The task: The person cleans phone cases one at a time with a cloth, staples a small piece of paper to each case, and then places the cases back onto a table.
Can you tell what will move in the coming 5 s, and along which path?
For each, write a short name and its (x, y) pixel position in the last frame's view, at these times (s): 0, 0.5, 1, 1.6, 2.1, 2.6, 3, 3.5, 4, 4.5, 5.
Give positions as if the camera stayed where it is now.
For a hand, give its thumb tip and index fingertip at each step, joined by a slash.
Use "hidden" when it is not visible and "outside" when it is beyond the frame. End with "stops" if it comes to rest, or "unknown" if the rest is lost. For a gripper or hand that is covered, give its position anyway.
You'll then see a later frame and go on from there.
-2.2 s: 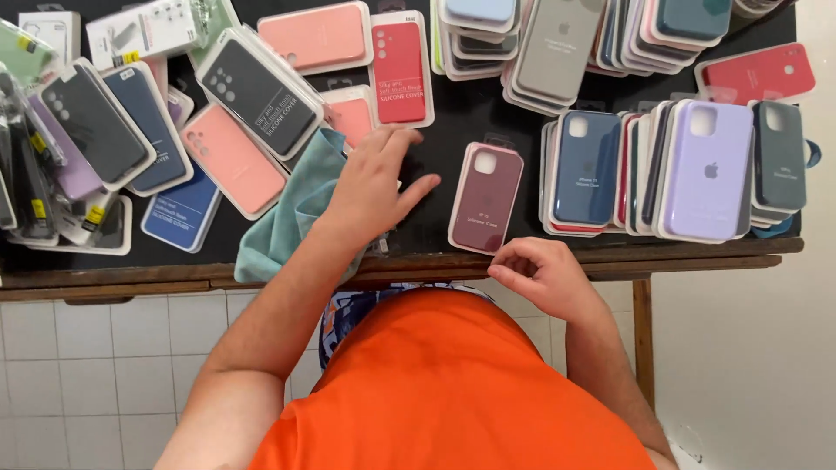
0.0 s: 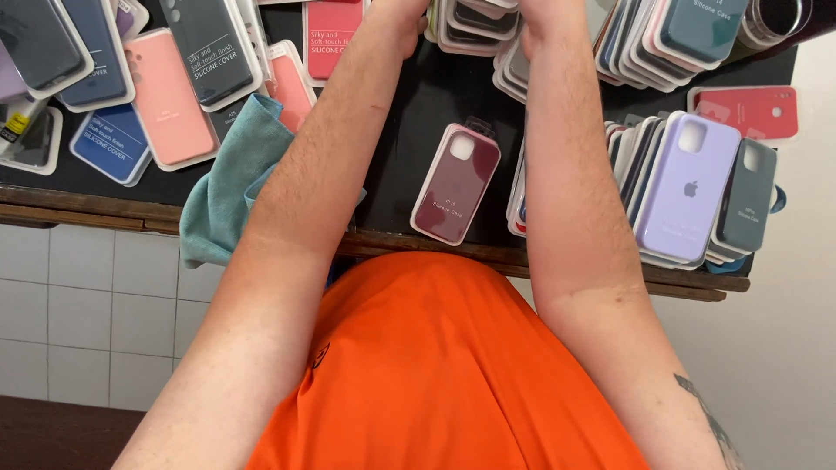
light blue packaged iPhone case: hidden outside outside (404, 25) (362, 38) outside outside (396, 126) (387, 123) (366, 125) (171, 51)
stack of packaged phone cases: (475, 21) (451, 14) (445, 20) (402, 65) (406, 71) (461, 1) (460, 27) stops
right hand: outside outside outside (413, 18)/outside (419, 61)/(442, 9) outside outside (425, 91)/(436, 38) (378, 180)/(414, 64) (358, 184)/(405, 68) (299, 161)/(319, 136)

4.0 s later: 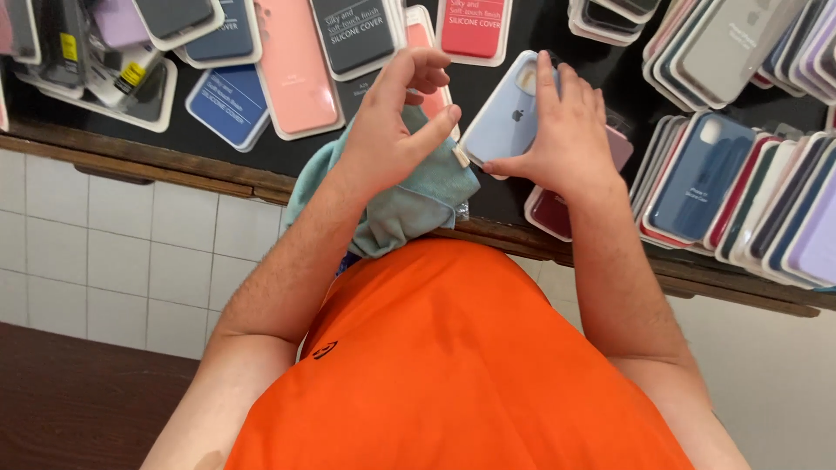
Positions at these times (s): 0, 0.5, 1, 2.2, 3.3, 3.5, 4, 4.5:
teal cleaning cloth: (398, 202) (398, 202) (398, 202) (466, 94) (503, 119) (492, 113) (483, 96) (433, 169)
light blue packaged iPhone case: (509, 115) (511, 122) (352, 33) (435, 111) (448, 126) (442, 129) (423, 121) (385, 33)
left hand: (448, 110)/(447, 69) (418, 98)/(428, 88) outside/(422, 28) (419, 27)/(500, 64) (462, 114)/(477, 94) (463, 108)/(475, 99) (439, 55)/(492, 80) outside
right hand: (483, 172)/(544, 53) (477, 179)/(560, 63) (430, 152)/(447, 126) (383, 175)/(434, 96) (475, 163)/(561, 101) (410, 185)/(488, 111) (382, 161)/(459, 94) (441, 175)/(485, 126)

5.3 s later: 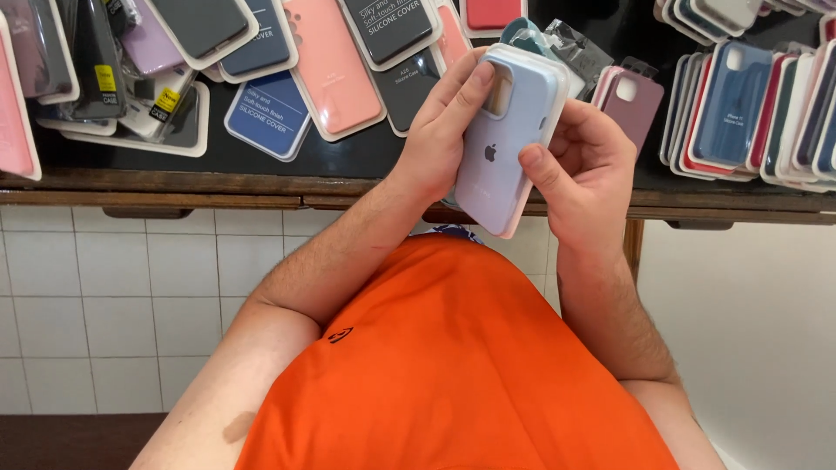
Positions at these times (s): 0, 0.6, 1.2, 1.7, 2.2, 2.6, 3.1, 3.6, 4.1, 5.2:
light blue packaged iPhone case: (507, 144) (540, 213) (455, 281) (332, 299) (309, 286) (304, 282) (299, 257) (315, 253) (205, 291) outside
left hand: (487, 70)/(510, 67) (530, 144)/(544, 126) (457, 231)/(507, 208) (306, 252)/(374, 254) (273, 249)/(345, 210) (296, 273)/(307, 194) (312, 281)/(243, 191) (309, 248)/(302, 241) (179, 297)/(182, 284) outside
right hand: (529, 149)/(538, 105) (565, 218)/(561, 178) (466, 258)/(494, 200) (360, 272)/(365, 220) (344, 261)/(350, 217) (336, 273)/(346, 227) (344, 247)/(348, 223) (349, 230)/(349, 212) (229, 255)/(235, 236) outside

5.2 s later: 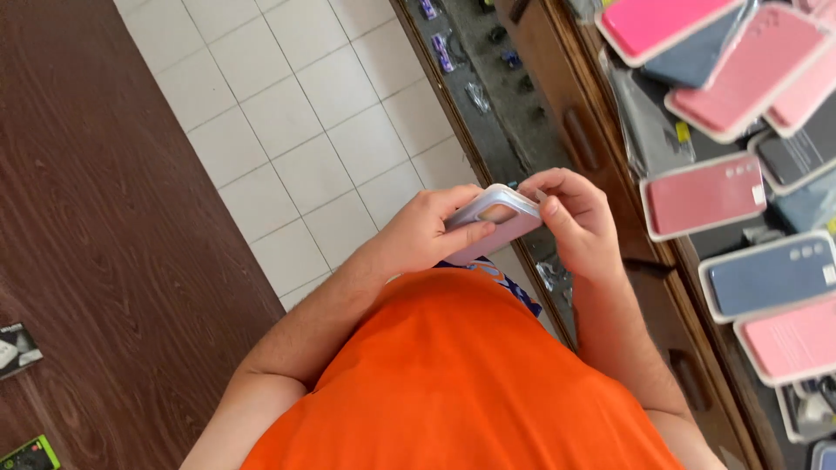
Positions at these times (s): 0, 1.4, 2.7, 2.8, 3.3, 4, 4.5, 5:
light blue packaged iPhone case: (494, 222) outside outside outside outside outside outside outside
left hand: (493, 225)/(492, 216) outside outside outside outside outside outside outside
right hand: (540, 192)/(524, 186) outside outside outside outside outside outside outside

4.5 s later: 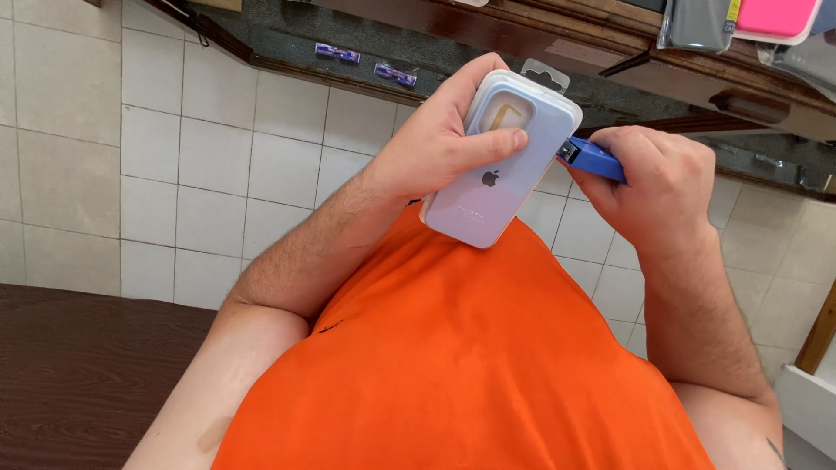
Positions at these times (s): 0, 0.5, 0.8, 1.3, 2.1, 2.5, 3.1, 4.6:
light blue packaged iPhone case: (500, 162) (503, 164) (490, 157) (480, 170) (482, 195) (500, 202) (509, 198) (513, 194)
blue stapler: (596, 159) (610, 164) (634, 158) (610, 162) (610, 170) (604, 169) (610, 174) (593, 174)
left hand: (528, 136)/(508, 110) (525, 138)/(508, 111) (518, 148)/(505, 118) (506, 161)/(511, 133) (507, 194)/(535, 164) (516, 208)/(537, 192) (536, 209)/(544, 197) (542, 211)/(511, 201)
right hand: (569, 148)/(598, 150) (585, 155)/(602, 146) (610, 156)/(613, 130) (607, 160)/(592, 137) (615, 160)/(598, 142) (607, 153)/(599, 139) (612, 151)/(605, 141) (647, 135)/(649, 165)

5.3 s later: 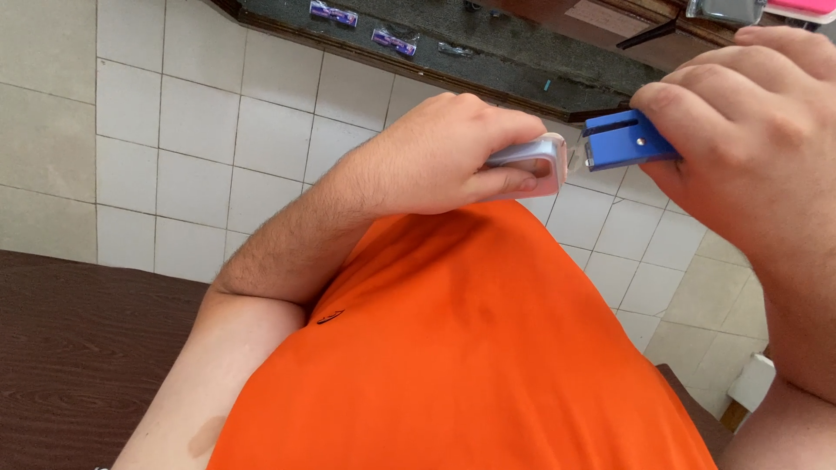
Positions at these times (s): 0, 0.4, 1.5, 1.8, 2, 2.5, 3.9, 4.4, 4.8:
light blue packaged iPhone case: (522, 167) (511, 169) (561, 131) (596, 131) (644, 142) (788, 159) outside outside outside
blue stapler: (627, 140) (663, 136) (690, 132) (712, 133) (757, 149) outside outside outside outside
left hand: (540, 183)/(521, 174) (526, 174)/(548, 149) (580, 101)/(584, 40) (614, 94)/(609, 49) (652, 132)/(644, 74) (820, 154)/(814, 133) outside outside outside
right hand: (646, 95)/(649, 110) (627, 125)/(647, 117) (610, 137)/(641, 128) (632, 137)/(662, 129) (679, 145)/(709, 141) (830, 206)/(829, 211) outside outside outside

